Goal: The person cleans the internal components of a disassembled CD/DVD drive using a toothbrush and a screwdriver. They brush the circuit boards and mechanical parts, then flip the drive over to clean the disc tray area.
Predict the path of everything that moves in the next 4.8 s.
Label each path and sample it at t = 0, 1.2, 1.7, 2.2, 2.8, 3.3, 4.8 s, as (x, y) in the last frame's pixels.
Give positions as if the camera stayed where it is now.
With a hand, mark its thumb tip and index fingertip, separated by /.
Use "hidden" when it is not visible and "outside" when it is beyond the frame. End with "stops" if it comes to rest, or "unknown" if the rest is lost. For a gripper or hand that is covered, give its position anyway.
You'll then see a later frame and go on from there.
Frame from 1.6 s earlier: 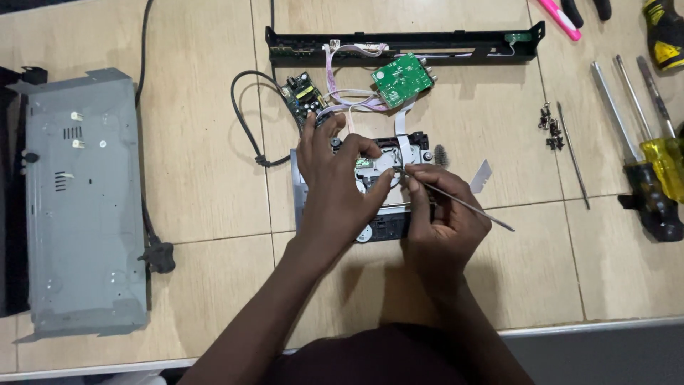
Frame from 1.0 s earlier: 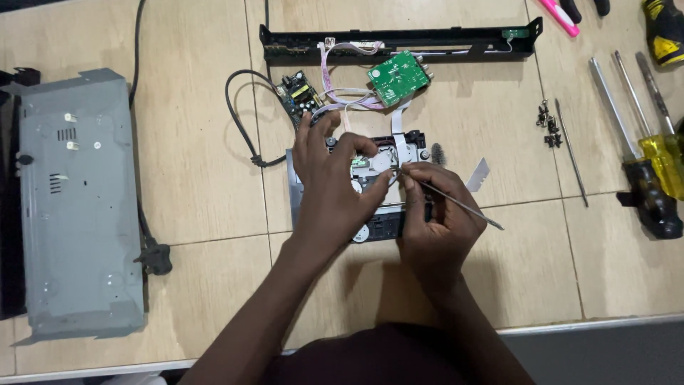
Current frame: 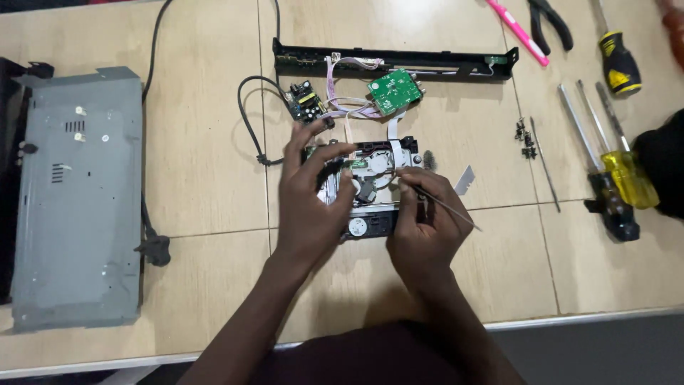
thin metal rod tool: (440, 203) (476, 296) (482, 297) (485, 307) (489, 327) (428, 178) (379, 143)
left hand: (344, 176)/(352, 147) (236, 316)/(233, 299) unknown
right hand: (406, 177)/(401, 180) (486, 272)/(461, 288) (477, 267)/(486, 296) (482, 276)/(468, 298) (498, 292)/(512, 276) (402, 151)/(391, 141) (340, 136)/(342, 134)

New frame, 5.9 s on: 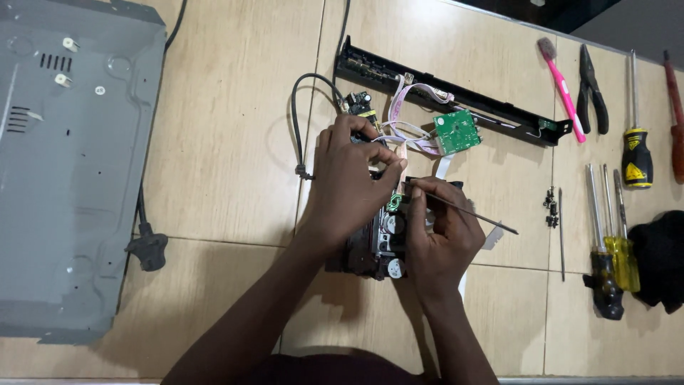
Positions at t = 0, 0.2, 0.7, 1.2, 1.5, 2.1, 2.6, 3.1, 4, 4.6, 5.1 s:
thin metal rod tool: (464, 210) (463, 209) (463, 212) (467, 214) (465, 211) (464, 212) (460, 210) (502, 239) (491, 267) stops
green and white toothbrush: (463, 283) (463, 283) (463, 283) (463, 283) (463, 283) (463, 283) (463, 283) (461, 277) (458, 266) (470, 237) (423, 236)
left hand: (399, 162)/(393, 168) (399, 162)/(393, 169) (399, 162)/(393, 168) (398, 165)/(392, 168) (396, 165)/(392, 169) (396, 166)/(393, 168) (395, 167)/(391, 168) (394, 165)/(389, 164) (367, 176)/(374, 165) (404, 219)/(396, 173) (400, 217)/(396, 171)
right hand: (421, 186)/(421, 187) (418, 187)/(418, 188) (420, 186)/(420, 187) (421, 188)/(417, 191) (419, 187)/(417, 188) (418, 187)/(416, 188) (419, 189)/(414, 189) (451, 204)/(446, 204) (460, 309)/(476, 303) (482, 291)/(496, 267) (441, 291)/(448, 258)

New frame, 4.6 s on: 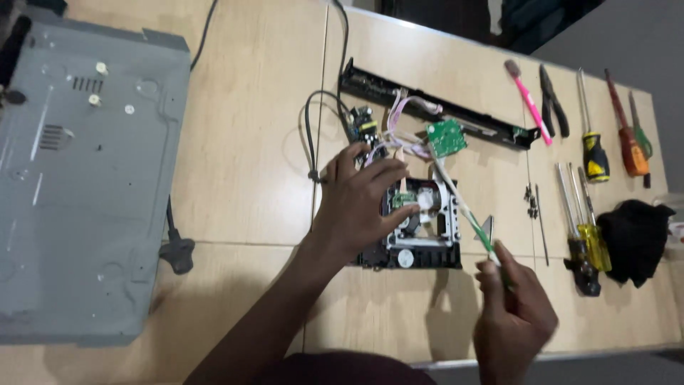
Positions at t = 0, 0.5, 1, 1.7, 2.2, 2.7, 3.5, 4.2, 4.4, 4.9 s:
green and white toothbrush: (472, 222) (432, 225) (430, 221) (430, 223) (429, 214) (426, 241) (430, 235) (474, 207) (477, 209) (456, 187)
black DVD drive mechanism: (401, 222) (399, 223) (398, 220) (401, 220) (404, 220) (411, 219) stops
left hand: (415, 211)/(405, 171) (411, 209)/(406, 170) (421, 223)/(399, 164) (423, 229)/(398, 156) (421, 228)/(401, 156) (414, 231)/(402, 155) (419, 229)/(403, 157) (432, 229)/(406, 150) (413, 210)/(396, 165) (406, 220)/(391, 172)
right hand: (488, 266)/(498, 245) (453, 271)/(457, 241) (442, 252)/(446, 229) (441, 252)/(443, 237) (439, 241)/(440, 227) (435, 260)/(436, 249) (445, 266)/(445, 249) (495, 230)/(492, 217) (513, 223)/(506, 219) (495, 175)/(489, 182)

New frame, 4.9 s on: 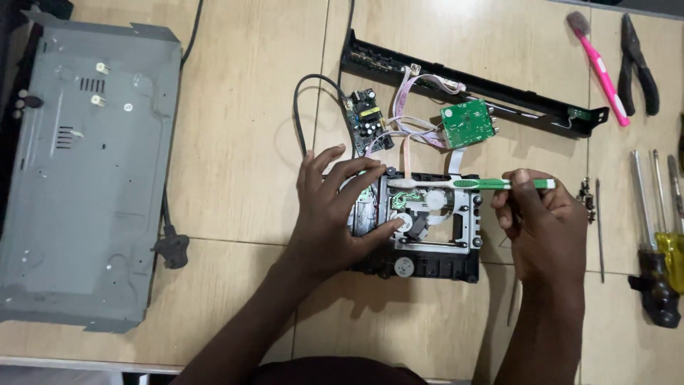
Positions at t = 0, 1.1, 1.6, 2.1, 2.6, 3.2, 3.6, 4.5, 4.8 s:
green and white toothbrush: (471, 184) (474, 176) (420, 207) (393, 257) (398, 257) (391, 268) (390, 260) (404, 267) (406, 263)
black DVD drive mechanism: (407, 225) (403, 228) (400, 226) (390, 228) (384, 227) (385, 231) stops
left hand: (399, 224)/(381, 170) (341, 204)/(329, 168) (351, 213)/(336, 176) (342, 214)/(341, 160) (349, 216)/(343, 161) (351, 219)/(343, 163) (351, 225)/(343, 165) (366, 240)/(346, 164) (369, 247)/(346, 166)
right hand: (521, 172)/(513, 179) (525, 171)/(518, 177) (450, 224)/(449, 204) (407, 287)/(413, 264) (412, 288)/(410, 266) (404, 299)/(398, 271) (407, 293)/(400, 267) (431, 300)/(423, 268) (428, 301)/(425, 270)

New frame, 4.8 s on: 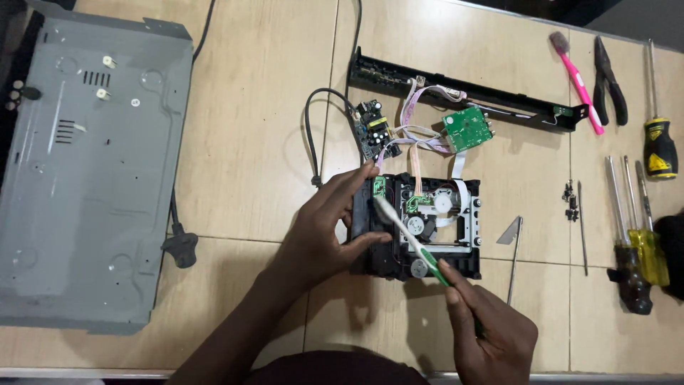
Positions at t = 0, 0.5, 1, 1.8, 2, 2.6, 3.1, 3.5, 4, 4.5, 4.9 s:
green and white toothbrush: (426, 258) (419, 255) (414, 304) (467, 269) (488, 250) (428, 258) (428, 292) (497, 291) (496, 284) (482, 248) (479, 246)
left hand: (392, 243)/(372, 165) (377, 309)/(376, 169) (387, 284)/(378, 172) (388, 291)/(385, 181) (394, 291)/(387, 180) (394, 288)/(388, 177) (396, 286)/(383, 175) (399, 286)/(389, 176) (406, 294)/(394, 214) (413, 281)/(416, 243) (414, 278)/(423, 240)
right hand: (450, 292)/(445, 264) (431, 282)/(431, 256) (429, 330)/(420, 306) (484, 302)/(486, 276) (499, 281)/(495, 261) (440, 295)/(441, 261) (444, 334)/(437, 297) (515, 330)/(510, 300) (524, 305)/(519, 294) (522, 246)/(516, 252) (523, 245)/(519, 243)

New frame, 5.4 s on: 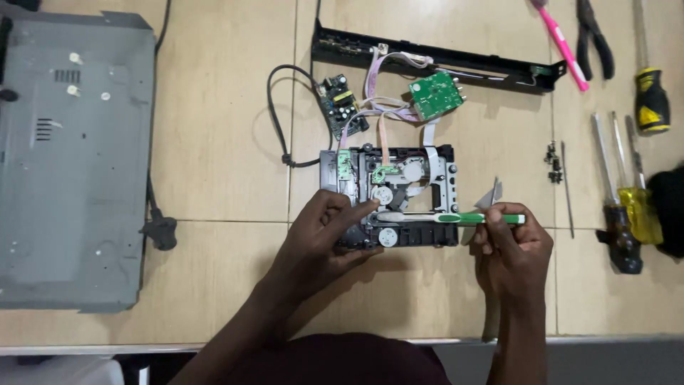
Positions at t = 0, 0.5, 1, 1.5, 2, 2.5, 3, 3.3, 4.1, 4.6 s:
green and white toothbrush: (451, 218) (504, 222) (508, 205) (508, 205) (502, 203) (514, 186) (508, 189) (504, 189) (522, 174) (519, 170)
left hand: (377, 246)/(377, 201) (382, 253)/(383, 216) (427, 272)/(454, 256) (437, 261)/(453, 249) (433, 258)/(454, 250) (436, 262)/(455, 250) (437, 265)/(456, 250) (437, 267)/(457, 249) (341, 240)/(312, 203) (324, 217)/(302, 184)
right hand: (493, 214)/(491, 214) (549, 219)/(545, 227) (562, 190)/(545, 198) (556, 190)/(540, 203) (548, 189)/(534, 203) (565, 183)/(551, 190) (558, 182)/(544, 194) (558, 183)/(544, 192) (533, 208)/(539, 201) (514, 204)/(519, 195)

